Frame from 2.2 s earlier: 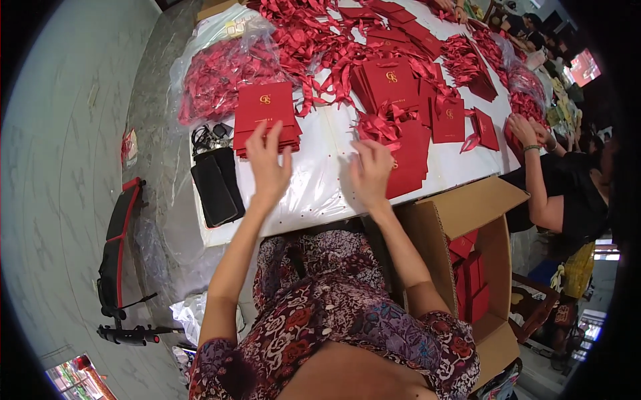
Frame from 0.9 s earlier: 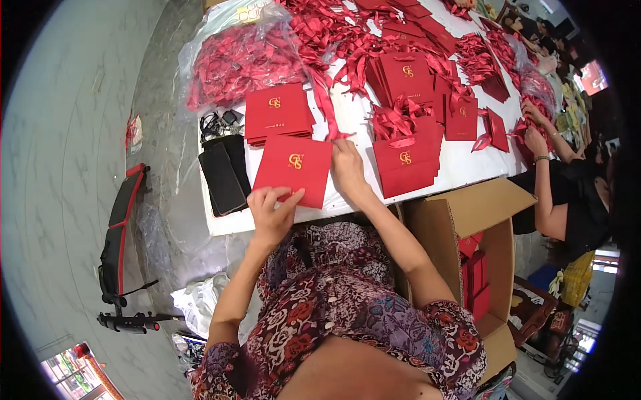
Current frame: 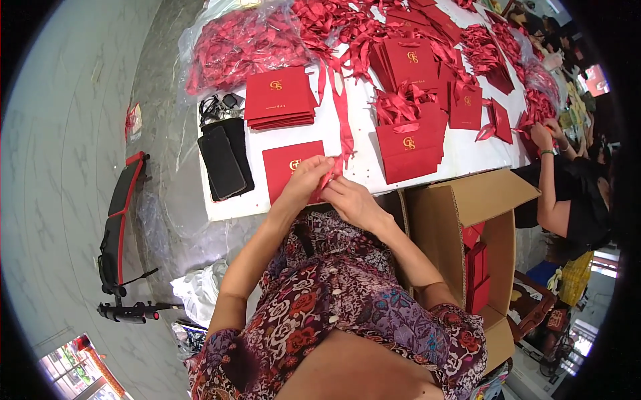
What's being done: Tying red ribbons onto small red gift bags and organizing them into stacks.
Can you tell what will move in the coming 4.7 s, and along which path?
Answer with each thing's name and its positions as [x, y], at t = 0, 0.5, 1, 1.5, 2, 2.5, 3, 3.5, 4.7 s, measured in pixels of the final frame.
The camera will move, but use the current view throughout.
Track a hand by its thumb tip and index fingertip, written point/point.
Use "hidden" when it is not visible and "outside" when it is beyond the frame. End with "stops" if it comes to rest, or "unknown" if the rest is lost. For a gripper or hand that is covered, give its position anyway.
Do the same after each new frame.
small red gift bag with gold logo: [294, 174] [294, 174] [306, 180] [309, 186] [306, 189] [314, 193] [296, 187] [296, 192] [311, 199]
red satin ribbon: [335, 168] [332, 184] [338, 191] [332, 182] [345, 186] [335, 171] [322, 166] [316, 159] [324, 185]
left hand: [329, 159]/[336, 167] [327, 161]/[329, 162] [309, 166]/[301, 146] [314, 165]/[317, 157] [317, 173]/[319, 165] [326, 177]/[319, 170] [306, 161]/[297, 157] [320, 149]/[322, 164] [299, 183]/[300, 163]
right hand: [334, 200]/[327, 194] [335, 154]/[328, 149] [323, 160]/[326, 157] [323, 161]/[329, 157] [327, 161]/[335, 167] [320, 149]/[326, 153] [337, 180]/[336, 173] [313, 192]/[310, 184] [314, 173]/[320, 174]

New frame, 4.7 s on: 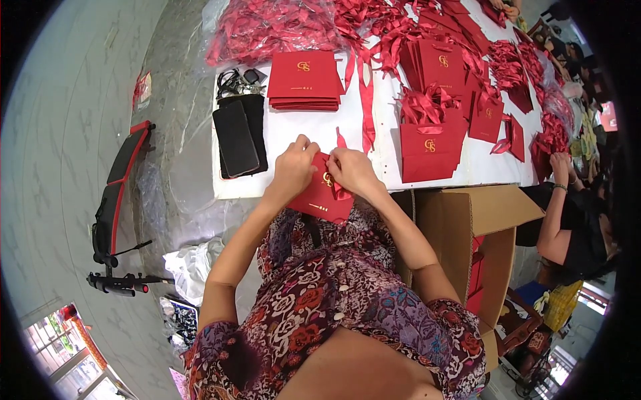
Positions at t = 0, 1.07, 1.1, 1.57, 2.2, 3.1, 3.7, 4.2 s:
small red gift bag with gold logo: [324, 187] [330, 182] [330, 182] [337, 181] [337, 184] [335, 181] [331, 181] [339, 155]
red satin ribbon: [338, 174] [340, 153] [340, 153] [341, 151] [349, 176] [341, 156] [340, 159] [365, 148]
left hand: [313, 169]/[317, 149] [321, 160]/[320, 151] [322, 161]/[322, 153] [325, 159]/[321, 151] [328, 162]/[329, 157] [321, 134]/[314, 127] [327, 128]/[328, 129] [313, 150]/[309, 131]
right hand: [329, 161]/[335, 162] [333, 166]/[337, 167] [333, 166]/[338, 167] [335, 159]/[340, 156] [334, 150]/[331, 154] [337, 124]/[346, 125] [332, 129]/[333, 129] [374, 104]/[368, 106]

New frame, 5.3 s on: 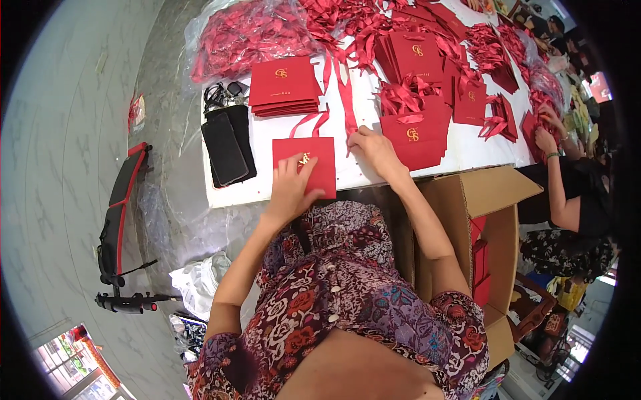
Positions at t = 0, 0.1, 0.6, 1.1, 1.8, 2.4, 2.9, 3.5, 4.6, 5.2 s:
small red gift bag with gold logo: [304, 169] [305, 168] [306, 170] [310, 174] [314, 176] [314, 178] [314, 184] [305, 175] [310, 179] [317, 181]
red satin ribbon: [349, 112] [349, 111] [337, 105] [316, 149] [322, 148] [341, 165] [338, 171] [324, 160] [297, 143] [302, 144]
left hand: [313, 189]/[314, 158] [315, 175]/[312, 146] [315, 163]/[310, 137] [316, 160]/[312, 141] [317, 149]/[312, 144] [320, 161]/[324, 153] [331, 170]/[330, 165] [313, 148]/[309, 140] [295, 164]/[290, 146] [297, 156]/[296, 154]
right hand: [356, 149]/[353, 144] [353, 148]/[352, 144] [349, 143]/[350, 136] [326, 153]/[329, 149] [326, 152]/[334, 151] [331, 146]/[333, 146] [321, 136]/[324, 136] [349, 149]/[355, 145] [302, 158]/[306, 155] [306, 161]/[311, 159]

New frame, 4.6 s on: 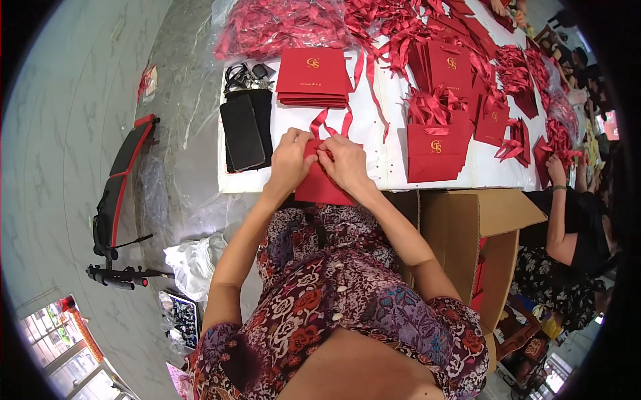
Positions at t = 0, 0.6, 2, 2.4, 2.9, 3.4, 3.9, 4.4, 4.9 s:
small red gift bag with gold logo: [327, 174] [334, 177] [337, 185] [331, 187] [331, 188] [335, 187] [337, 185] [343, 164] [339, 176]
red satin ribbon: [320, 120] [320, 120] [320, 120] [320, 120] [320, 120] [320, 120] [338, 120] [353, 120] [365, 120]
red satin ribbon: [334, 140] [336, 141] [340, 175] [337, 170] [334, 170] [337, 172] [337, 167] [350, 152] [356, 144]
left hand: [313, 156]/[311, 138] [316, 149]/[316, 146] [331, 161]/[330, 157] [325, 153]/[320, 148] [325, 144]/[316, 135] [332, 143]/[329, 139] [335, 142]/[333, 137] [335, 151]/[328, 129] [327, 183]/[326, 157]
right hand: [322, 152]/[326, 149] [325, 154]/[330, 153] [325, 136]/[326, 146] [345, 131]/[348, 131] [353, 144]/[361, 145] [337, 150]/[341, 147] [343, 143]/[343, 139] [361, 122]/[357, 124] [374, 97]/[373, 99]

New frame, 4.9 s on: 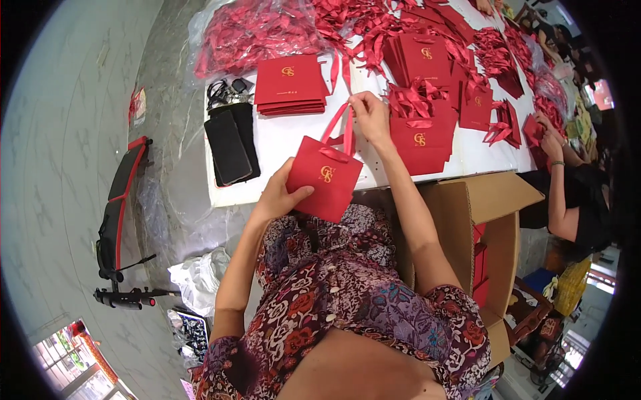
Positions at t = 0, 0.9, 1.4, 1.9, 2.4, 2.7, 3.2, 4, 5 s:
small red gift bag with gold logo: [324, 180] [411, 145] [429, 137] [429, 145] [428, 159] [441, 159] [446, 159] stops
small red gift bag with gold logo: [288, 80] [288, 80] [288, 80] [288, 80] [288, 80] [288, 80] [288, 80] [298, 117] [314, 169]
red satin ribbon: [340, 146] [410, 118] [426, 111] [428, 122] [416, 133] [426, 133] [435, 138] stops
stack of red gift bags with ribbon handles: [422, 139] [419, 137] [429, 129] [431, 135] [430, 142] [435, 139] stops
left hand: [313, 188]/[310, 163] [397, 160]/[377, 126] [409, 156]/[392, 116] [395, 165]/[386, 134] [369, 162]/[372, 141] [396, 180]/[413, 163] [377, 176]/[388, 157] [303, 145]/[314, 128] [325, 152]/[320, 142]
right hand: [352, 97]/[352, 100] [423, 152]/[443, 140] [438, 139]/[455, 127] [423, 148]/[436, 138] [413, 140]/[429, 130] [436, 135]/[451, 129] [396, 146]/[395, 135] [360, 153]/[365, 150] [341, 158]/[345, 154]

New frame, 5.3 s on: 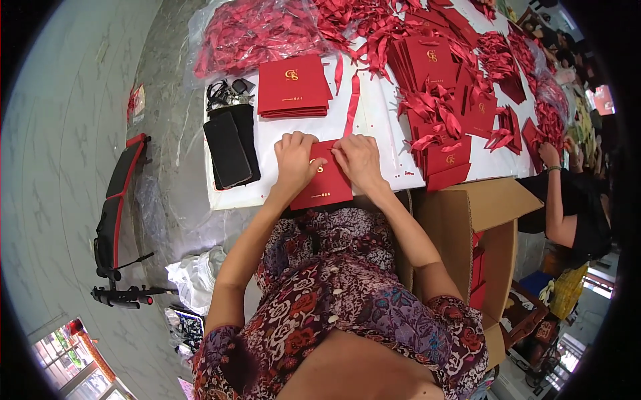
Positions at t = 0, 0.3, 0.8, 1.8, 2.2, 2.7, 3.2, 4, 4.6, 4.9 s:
small red gift bag with gold logo: [319, 175] [320, 178] [312, 183] [309, 182] [304, 178] [306, 176] [306, 176] [312, 182] [330, 175] [331, 175]
red satin ribbon: [353, 110] [351, 112] [352, 111] [340, 159] [336, 148] [324, 147] [313, 136] [315, 171] stops
left hand: [324, 159]/[316, 140] [322, 159]/[320, 146] [321, 164]/[325, 153] [330, 165]/[322, 159] [319, 153]/[313, 145] [320, 135]/[331, 141] [319, 154]/[318, 151] [301, 162]/[300, 148] [301, 154]/[302, 151] [303, 154]/[308, 153]
right hand: [336, 151]/[339, 149] [333, 153]/[339, 151] [332, 158]/[336, 155] [349, 126]/[345, 127] [346, 142]/[356, 144] [324, 166]/[329, 161] [316, 138]/[316, 136] [313, 156]/[318, 153] [313, 161]/[320, 161] [312, 161]/[318, 158]

